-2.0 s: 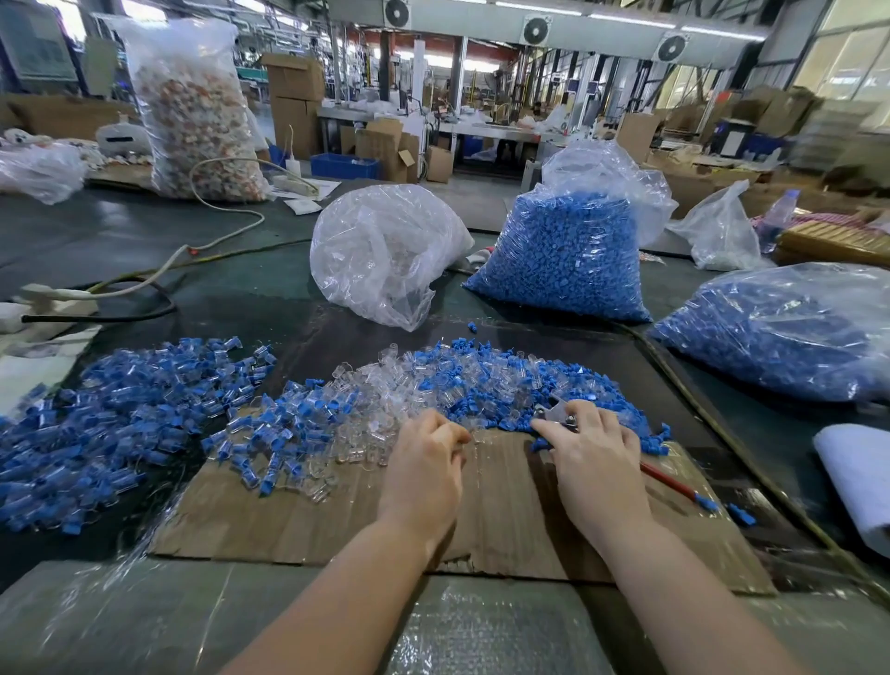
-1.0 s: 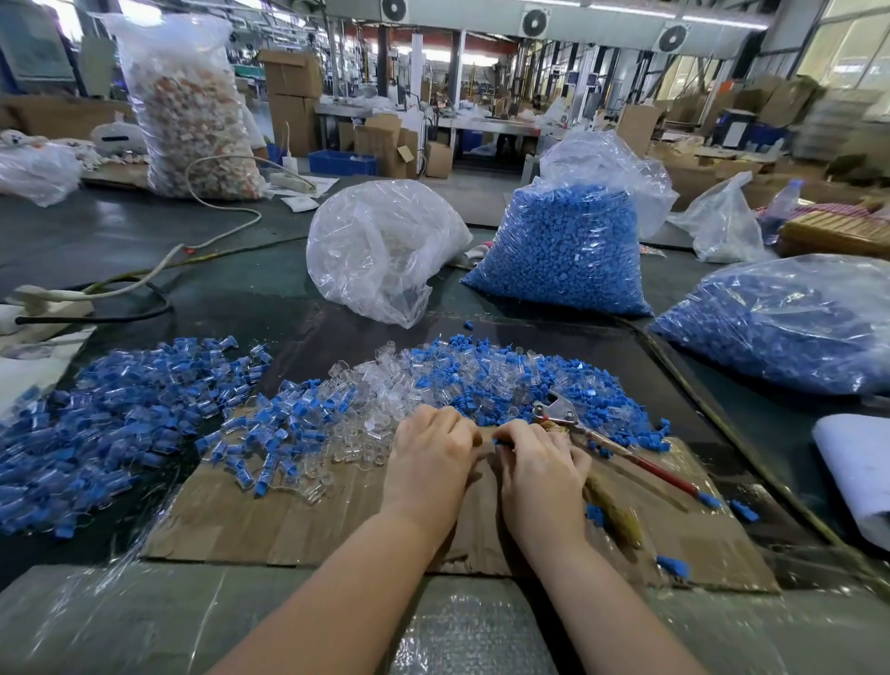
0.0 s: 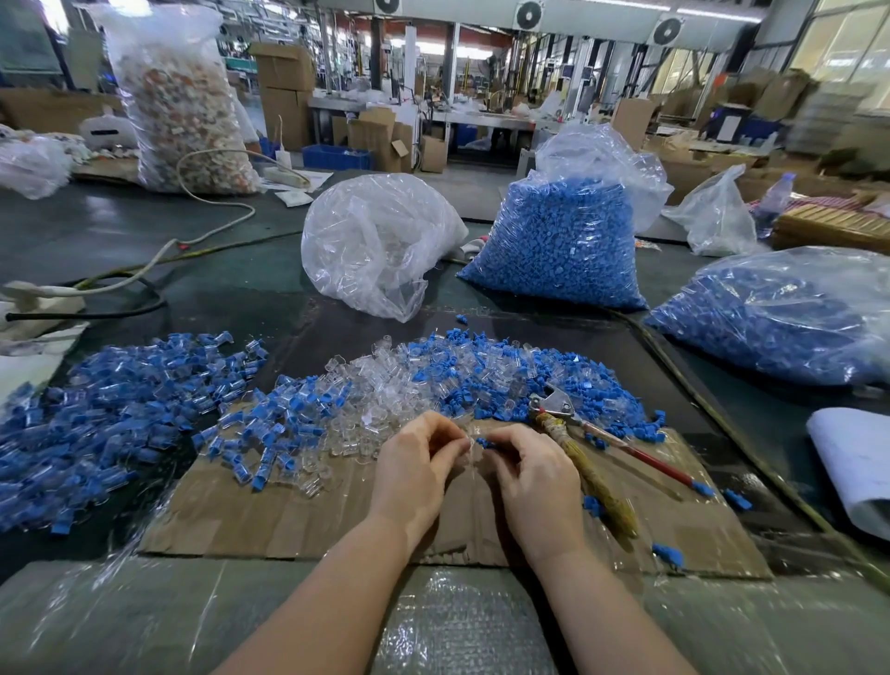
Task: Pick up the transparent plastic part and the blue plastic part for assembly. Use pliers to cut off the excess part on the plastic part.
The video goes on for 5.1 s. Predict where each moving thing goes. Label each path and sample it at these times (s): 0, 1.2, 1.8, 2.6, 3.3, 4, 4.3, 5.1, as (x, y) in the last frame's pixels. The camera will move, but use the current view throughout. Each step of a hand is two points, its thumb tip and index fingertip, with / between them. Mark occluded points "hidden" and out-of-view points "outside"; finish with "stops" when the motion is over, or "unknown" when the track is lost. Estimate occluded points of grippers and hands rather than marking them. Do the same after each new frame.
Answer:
pliers with red and taped handles: (592, 461) (592, 461) (592, 461) (592, 461) (587, 452) (519, 453) (503, 468) (496, 469)
small blue plastic part: (483, 441) (475, 447) (473, 441) (470, 448) (469, 447) (452, 426) (445, 418) (442, 413)
left hand: (467, 440)/(469, 443) (465, 442)/(465, 435) (463, 445)/(465, 441) (459, 439)/(468, 441) (461, 440)/(464, 439) (443, 408)/(446, 412) (431, 411)/(435, 415) (431, 406)/(435, 412)
right hand: (487, 451)/(480, 437) (481, 444)/(485, 454) (480, 446)/(482, 453) (467, 457)/(463, 438) (555, 430)/(596, 415) (493, 433)/(511, 466) (499, 494)/(494, 487) (505, 505)/(483, 484)

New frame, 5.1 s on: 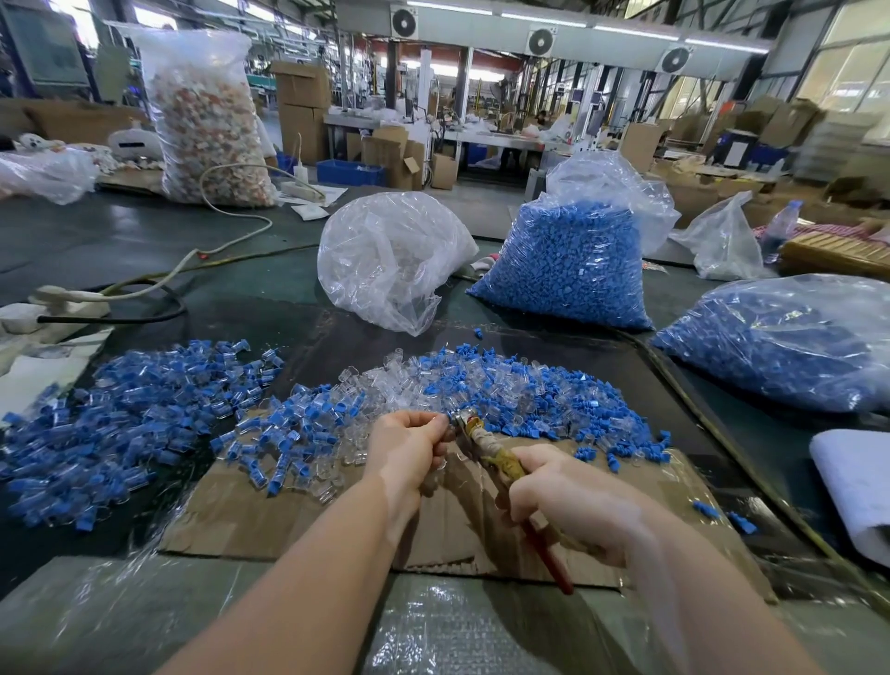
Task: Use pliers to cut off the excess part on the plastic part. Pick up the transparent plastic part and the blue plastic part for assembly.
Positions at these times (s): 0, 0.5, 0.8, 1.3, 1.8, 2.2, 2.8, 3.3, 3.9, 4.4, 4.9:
pliers with red and taped handles: (509, 480) (507, 479) (509, 480) (510, 478) (546, 462) (538, 466) (564, 473) stops
left hand: (442, 419)/(445, 425) (445, 419)/(449, 426) (443, 425)/(448, 428) (444, 425)/(448, 428) (332, 381)/(338, 374) (417, 413)/(422, 400) (463, 445)/(465, 418) (453, 444)/(451, 415) (479, 453)/(475, 436) (469, 453)/(475, 439) (477, 459)/(482, 451)
right hand: (514, 518)/(491, 497) (511, 508)/(497, 497) (508, 507)/(487, 489) (507, 505)/(490, 505) (536, 474)/(546, 418) (512, 472)/(541, 432) (606, 452)/(592, 442) (544, 441)/(534, 425) (490, 494)/(484, 476) (497, 505)/(490, 485) (498, 483)/(498, 480)

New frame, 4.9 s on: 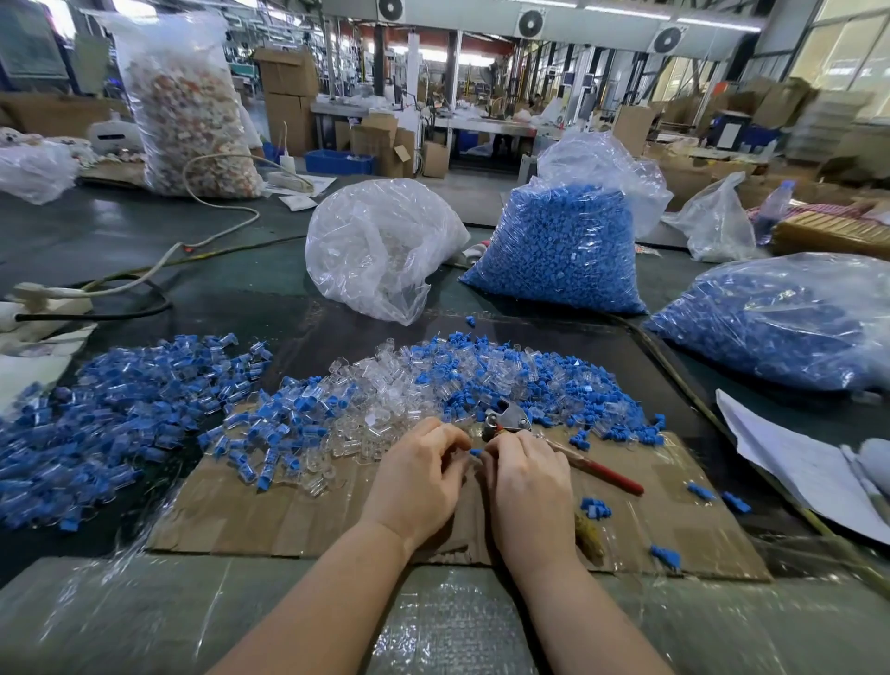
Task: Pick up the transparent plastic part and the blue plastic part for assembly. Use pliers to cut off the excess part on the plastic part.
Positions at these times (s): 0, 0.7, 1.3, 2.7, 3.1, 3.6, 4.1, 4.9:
pliers with red and taped handles: (562, 457) (562, 457) (562, 457) (533, 457) (513, 445) (497, 464) (499, 459) (512, 447)
small blue plastic part: (476, 452) (467, 452) (466, 455) (462, 442) (452, 420) (446, 415) (448, 407) hidden
left hand: (470, 448)/(475, 439) (458, 453)/(466, 448) (458, 450)/(472, 440) (453, 442)/(457, 435) (444, 415)/(445, 408) (435, 417)/(437, 411) (435, 408)/(440, 404) (395, 392)/(401, 388)
right hand: (491, 471)/(491, 468) (473, 462)/(484, 472) (465, 465)/(464, 446) (518, 450)/(561, 434) (497, 419)/(519, 464) (502, 501)/(488, 472) (512, 497)/(486, 482) (492, 471)/(497, 454)

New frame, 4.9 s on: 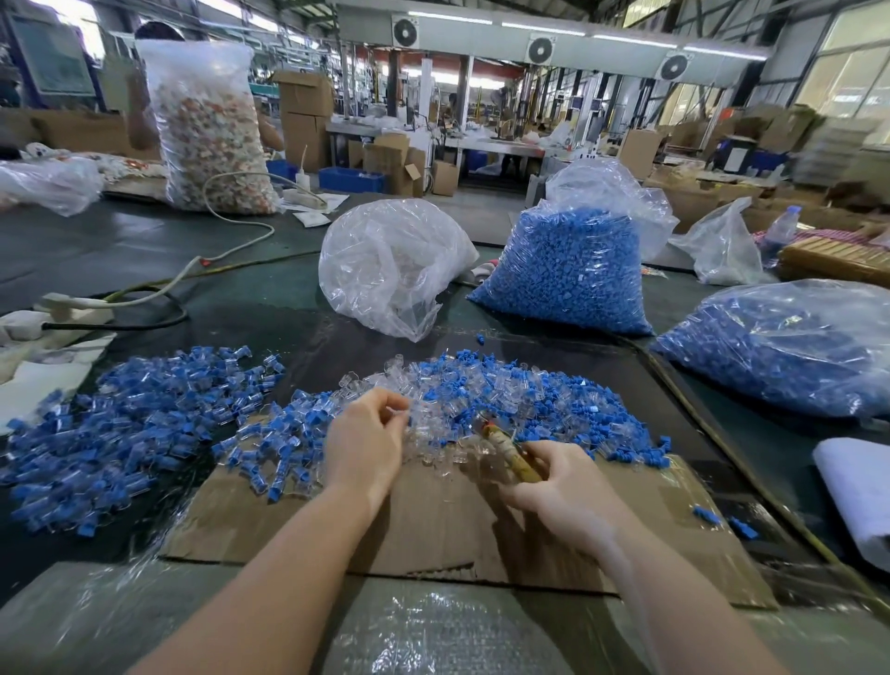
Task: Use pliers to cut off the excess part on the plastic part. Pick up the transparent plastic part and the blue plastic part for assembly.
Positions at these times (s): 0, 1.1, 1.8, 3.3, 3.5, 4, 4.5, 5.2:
pliers with red and taped handles: (521, 466) (568, 485) (568, 485) (568, 485) (568, 485) (568, 485) (568, 485) (531, 467)
small blue plastic part: hidden hidden (487, 447) (470, 469) (473, 470) (472, 469) (472, 471) (459, 441)
small transparent plastic part: hidden hidden hidden (463, 480) (465, 479) (465, 475) (467, 477) (455, 448)
left hand: (404, 408)/(410, 404) (472, 454)/(471, 425) (449, 451)/(456, 427) (460, 460)/(471, 451) (463, 464)/(477, 457) (460, 466)/(478, 456) (466, 468)/(476, 462) (452, 445)/(454, 439)
right hand: (498, 490)/(504, 472) (588, 450)/(579, 441) (495, 446)/(486, 435) (469, 477)/(477, 490) (473, 480)/(484, 502) (468, 481)/(473, 463) (465, 481)/(464, 459) (511, 456)/(547, 460)

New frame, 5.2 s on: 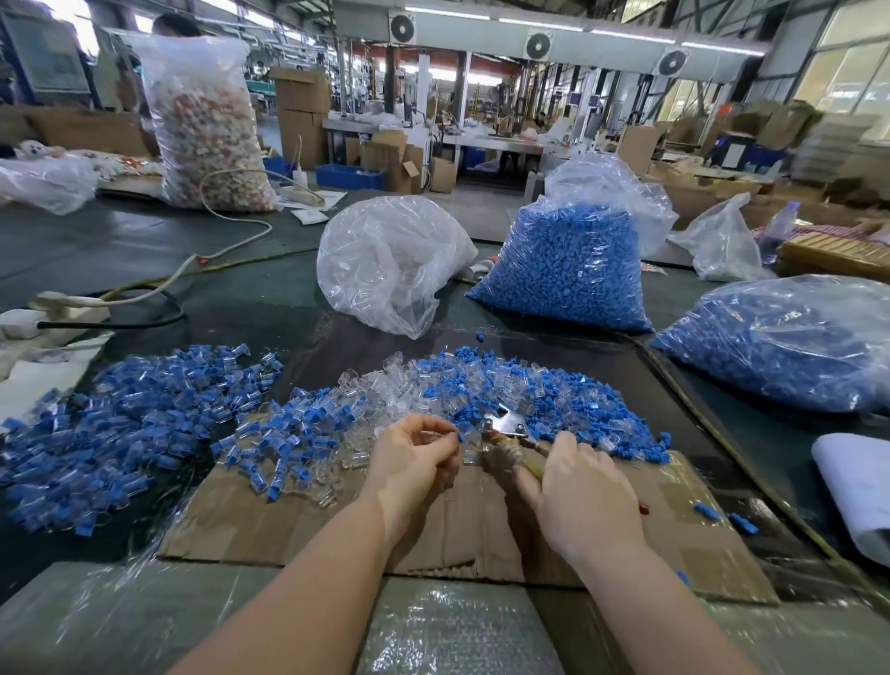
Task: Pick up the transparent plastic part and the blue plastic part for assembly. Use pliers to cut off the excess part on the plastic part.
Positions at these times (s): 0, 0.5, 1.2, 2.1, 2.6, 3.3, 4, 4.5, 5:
pliers with red and taped handles: (531, 463) (507, 473) (508, 475) (524, 471) (532, 468) (574, 488) stops
small transparent plastic part: hidden hidden hidden hidden hidden hidden hidden (450, 451) (465, 471)
left hand: (452, 442)/(454, 436) (443, 427)/(446, 420) (444, 426)/(446, 420) (370, 392)/(378, 382) (431, 427)/(436, 406) (452, 445)/(456, 414) (437, 450)/(451, 419) (450, 454)/(451, 436) (461, 459)/(468, 457)
right hand: (511, 453)/(548, 456) (488, 496)/(496, 487) (507, 516)/(495, 501) (503, 483)/(518, 451) (505, 456)/(533, 438) (607, 449)/(616, 448) (495, 465)/(482, 460) (494, 469)/(485, 459) (475, 470)/(484, 484)

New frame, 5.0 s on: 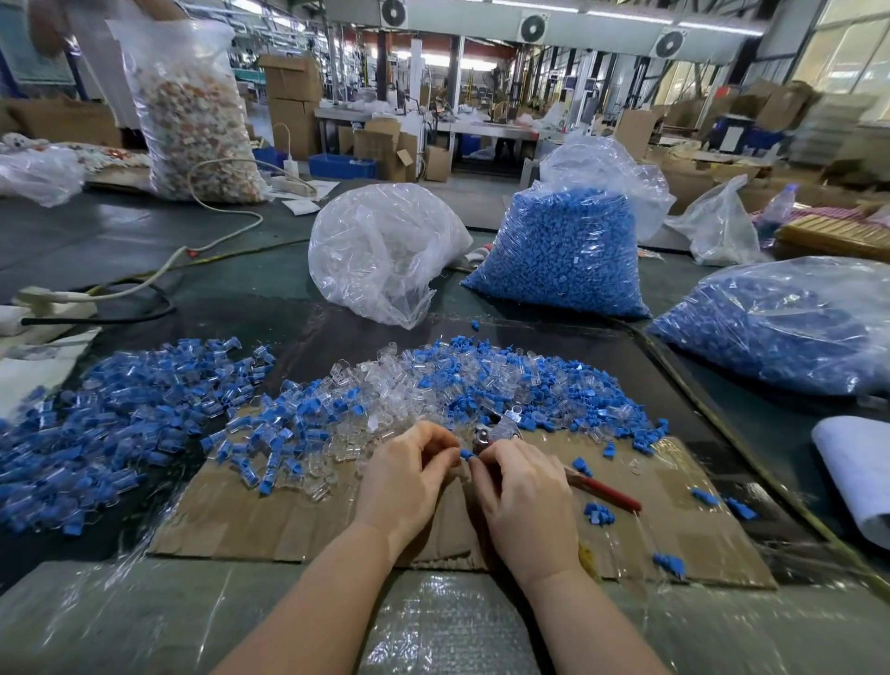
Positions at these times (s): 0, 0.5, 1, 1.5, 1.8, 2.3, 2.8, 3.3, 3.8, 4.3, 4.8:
pliers with red and taped handles: (570, 476) (570, 476) (570, 476) (570, 476) (533, 468) (516, 445) (501, 465) (503, 465) (506, 464) (514, 451) (522, 455)
small blue plastic part: (466, 454) (469, 457) (469, 458) (467, 457) (465, 454) (454, 431) (447, 419) (448, 419) (455, 420) hidden hidden
left hand: (456, 449)/(463, 448) (460, 451)/(470, 450) (464, 457)/(470, 452) (464, 456)/(466, 452) (461, 451)/(464, 449) (449, 434)/(449, 430) (439, 420)/(441, 417) (440, 417)/(441, 419) (447, 423)/(448, 420) (377, 392)/(384, 394) (385, 400)/(388, 384)
right hand: (471, 460)/(480, 475) (468, 467)/(471, 459) (464, 470)/(463, 455) (470, 467)/(475, 450) (501, 467)/(552, 440) (496, 432)/(529, 467) (480, 486)/(492, 483) (506, 499)/(490, 478) (507, 475)/(498, 477) (484, 460)/(511, 437) (498, 445)/(526, 426)

